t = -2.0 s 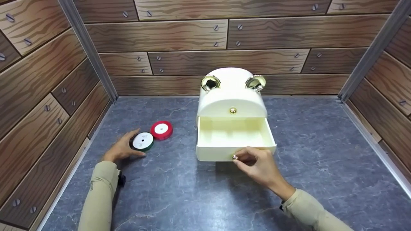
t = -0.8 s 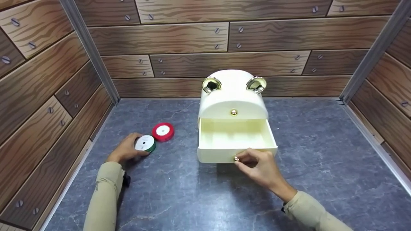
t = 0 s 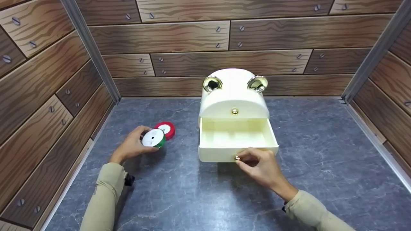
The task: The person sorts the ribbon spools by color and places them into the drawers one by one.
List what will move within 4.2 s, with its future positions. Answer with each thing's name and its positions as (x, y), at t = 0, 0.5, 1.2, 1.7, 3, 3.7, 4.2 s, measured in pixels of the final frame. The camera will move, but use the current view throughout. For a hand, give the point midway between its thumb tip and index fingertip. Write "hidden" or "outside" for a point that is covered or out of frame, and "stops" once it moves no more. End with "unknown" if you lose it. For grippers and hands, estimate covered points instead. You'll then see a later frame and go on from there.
green ribbon spool: (154, 139) (164, 135) (185, 130) (194, 129) (213, 130) (214, 134) (218, 135)
left hand: (163, 143) (174, 139) (194, 135) (203, 134) (220, 134) stops

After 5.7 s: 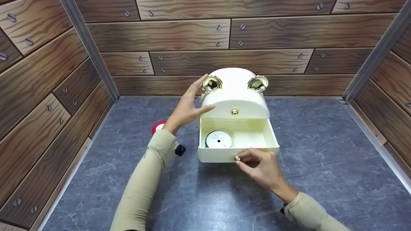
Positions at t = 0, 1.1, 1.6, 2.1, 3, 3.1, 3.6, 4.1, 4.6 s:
cream rectangular drawer with gold knob: (238, 149) (237, 146) (236, 142) (236, 139) (235, 131) (235, 131) (235, 128) stops
right hand: (241, 162) (240, 159) (239, 155) (239, 151) (237, 142) (237, 141) (238, 137) (238, 134) (237, 133)

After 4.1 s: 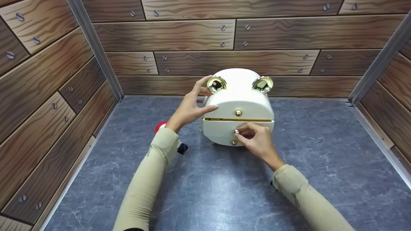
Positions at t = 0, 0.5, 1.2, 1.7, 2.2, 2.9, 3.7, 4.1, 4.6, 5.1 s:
right hand: (241, 135) (241, 134) (240, 133) (241, 133) (241, 134) (240, 147) (238, 146) (238, 147) (238, 149) (238, 153)

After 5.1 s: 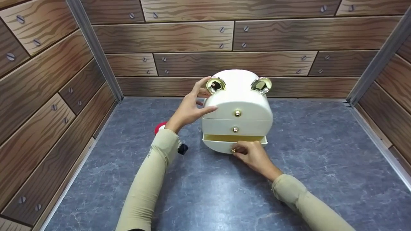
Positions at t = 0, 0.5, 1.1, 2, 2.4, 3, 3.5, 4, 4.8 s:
cream rounded drawer with gold knob: (234, 146) (234, 146) (234, 147) (236, 152) (236, 155) stops
left hand: (220, 96) (220, 96) (220, 96) (219, 97) (220, 96) (220, 96) (220, 96) (211, 103) (173, 129)
right hand: (237, 154) (237, 156) (237, 156) (238, 165) (239, 167) (239, 168) stops

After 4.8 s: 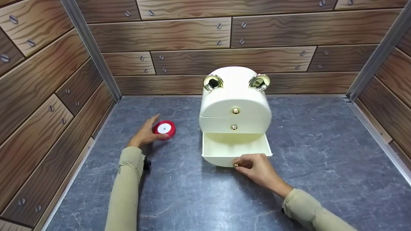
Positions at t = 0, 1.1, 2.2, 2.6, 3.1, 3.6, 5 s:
red ribbon spool: (164, 129) (167, 133) (165, 128) (163, 126) (165, 128) (179, 134) (210, 143)
left hand: (171, 128) (175, 136) (174, 130) (172, 128) (174, 129) (188, 135) (218, 144)

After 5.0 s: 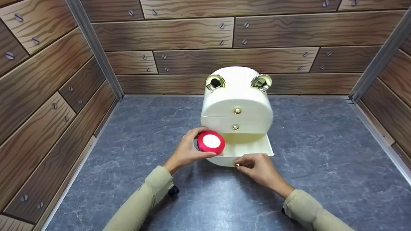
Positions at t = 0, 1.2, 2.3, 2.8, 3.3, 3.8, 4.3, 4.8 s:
red ribbon spool: (211, 142) (233, 146) stops
cream rounded drawer with gold knob: (238, 155) (238, 155) (238, 155) (239, 155) (238, 153) (237, 151) (236, 148) (236, 145)
left hand: (219, 144) (214, 141) (221, 94) stops
right hand: (241, 168) (241, 168) (241, 168) (242, 168) (240, 165) (240, 162) (239, 158) (239, 155)

